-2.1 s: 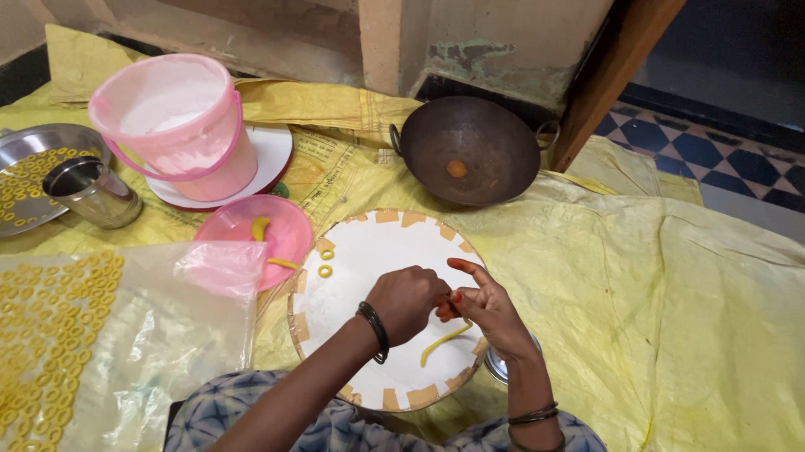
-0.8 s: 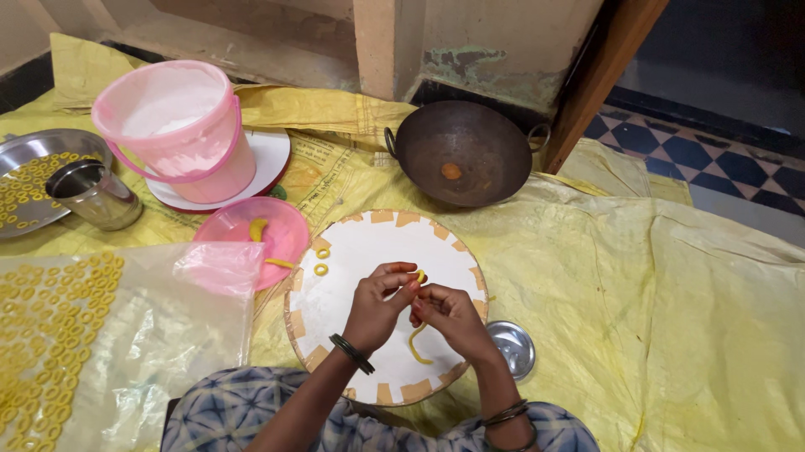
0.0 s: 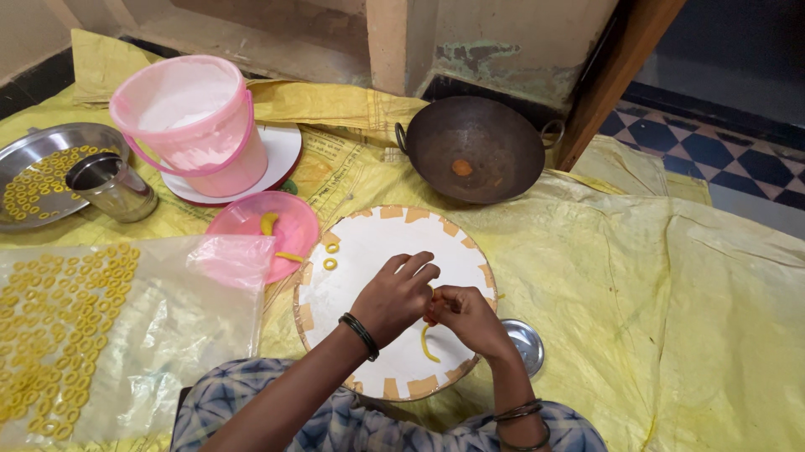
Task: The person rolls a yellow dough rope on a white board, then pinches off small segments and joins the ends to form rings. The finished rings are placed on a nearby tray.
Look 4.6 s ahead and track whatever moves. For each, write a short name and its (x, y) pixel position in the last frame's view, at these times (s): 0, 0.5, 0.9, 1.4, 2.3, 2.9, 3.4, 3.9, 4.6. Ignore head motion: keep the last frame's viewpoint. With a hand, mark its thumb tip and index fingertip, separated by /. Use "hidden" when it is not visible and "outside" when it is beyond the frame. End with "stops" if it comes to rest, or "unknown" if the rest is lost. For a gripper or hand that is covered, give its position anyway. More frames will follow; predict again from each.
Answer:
yellow dough rope: (425, 334) (444, 327) (443, 325) (444, 323) (445, 324) (443, 325) (444, 324) (445, 323) (437, 329)
yellow dough ring: hidden (421, 265) (428, 271) (421, 267) hidden hidden hidden hidden (322, 278)
left hand: (421, 296)/(418, 292) (419, 271)/(425, 272) (417, 268)/(426, 271) (410, 264)/(421, 268) (317, 278)/(318, 279) (316, 280)/(317, 280) (318, 279)/(316, 279) (331, 274)/(334, 271) (418, 292)/(425, 292)
right hand: (428, 306)/(422, 308) (448, 286)/(441, 284) (449, 282)/(442, 280) (448, 282)/(443, 282) (440, 281)/(436, 281) (438, 281)/(433, 279) (435, 283)/(430, 280) (435, 284)/(429, 280) (426, 309)/(425, 282)

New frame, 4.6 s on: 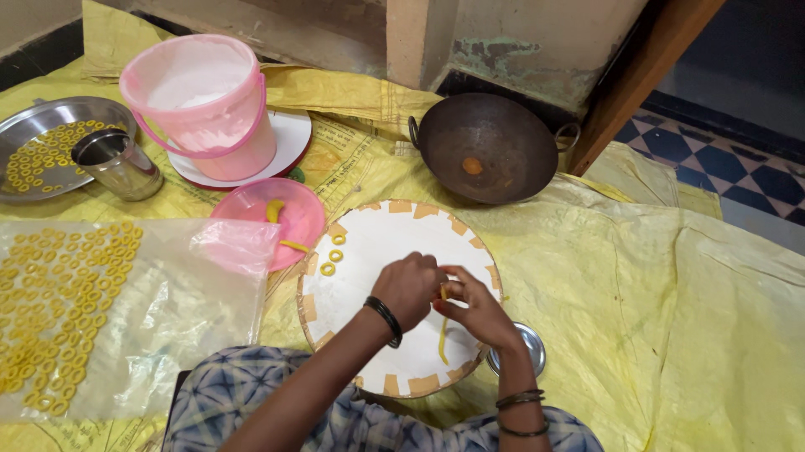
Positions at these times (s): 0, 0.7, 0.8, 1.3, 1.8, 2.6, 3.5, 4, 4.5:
yellow dough rope: (444, 326) (443, 286) (434, 284) (442, 307) (445, 318) (464, 303) (461, 308) (457, 306) (448, 314)
yellow dough ring: hidden hidden hidden hidden hidden (419, 272) hidden hidden (325, 290)
left hand: (428, 288)/(434, 289) (426, 274)/(438, 273) (426, 270)/(434, 267) (427, 288)/(432, 280) (423, 287)/(422, 285) (414, 274)/(419, 271) (329, 277)/(324, 275) (350, 283)/(348, 280) (425, 287)/(423, 290)
right hand: (434, 306)/(434, 280) (438, 284)/(430, 285) (433, 290)/(426, 292) (435, 295)/(427, 296) (434, 295)/(430, 302) (458, 276)/(451, 278) (450, 277)/(446, 280) (448, 281)/(439, 273) (438, 296)/(436, 276)

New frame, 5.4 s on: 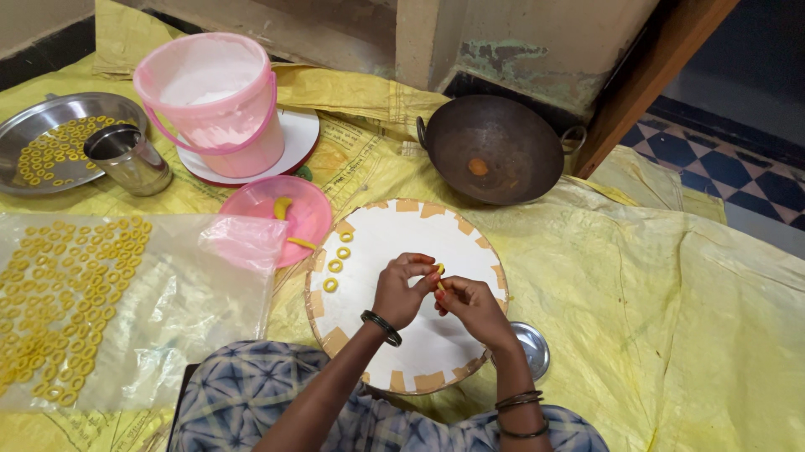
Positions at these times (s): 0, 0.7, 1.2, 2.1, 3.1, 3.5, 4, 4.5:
yellow dough rope: (441, 286) (444, 294) (476, 294) (474, 295) (469, 288) (460, 281) (457, 288) (459, 288)
yellow dough ring: hidden hidden (424, 264) (435, 258) (367, 248) stops
left hand: (438, 277)/(439, 272) (433, 290)/(430, 287) (415, 265)/(426, 266) (437, 273)/(439, 263) (365, 253)/(368, 252) (366, 251)/(368, 250) (383, 249)/(387, 244) (449, 282)/(452, 281)
right hand: (438, 293)/(432, 296) (442, 298)/(444, 313) (467, 279)/(459, 283) (464, 279)/(457, 283) (463, 279)/(455, 282) (457, 281)/(451, 283) (456, 291)/(448, 283) (457, 298)/(459, 283)

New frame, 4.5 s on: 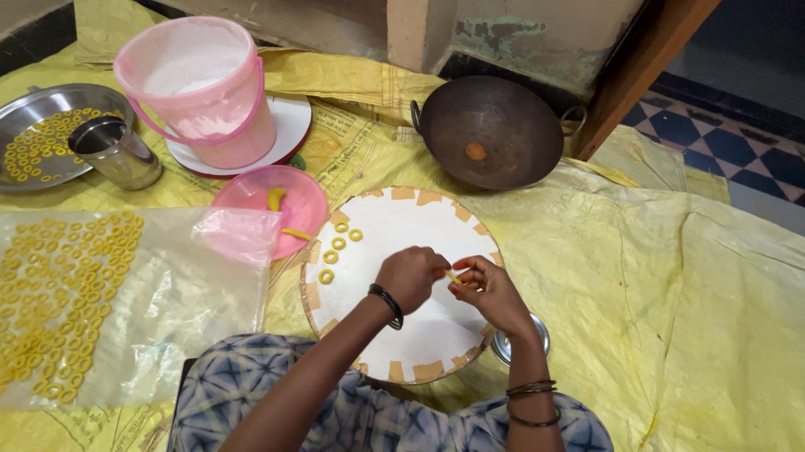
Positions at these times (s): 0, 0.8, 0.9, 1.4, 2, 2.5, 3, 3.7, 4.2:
yellow dough rope: (453, 277) (450, 261) (452, 262) (455, 270) (461, 275) (488, 264) (478, 267) (474, 268) (465, 273)
left hand: (442, 272)/(446, 270) (445, 267)/(451, 264) (447, 267)/(453, 262) (444, 274)/(452, 266) (444, 275)/(444, 272) (429, 261)/(438, 264) (431, 261)/(438, 263) (428, 260)/(433, 258) (421, 250)/(429, 254)
right hand: (451, 289)/(453, 273) (456, 273)/(452, 274) (453, 277)/(448, 278) (455, 280)/(450, 289) (453, 278)/(447, 282) (478, 262)/(472, 266) (466, 264)/(460, 270) (461, 266)/(457, 273) (453, 274)/(454, 273)

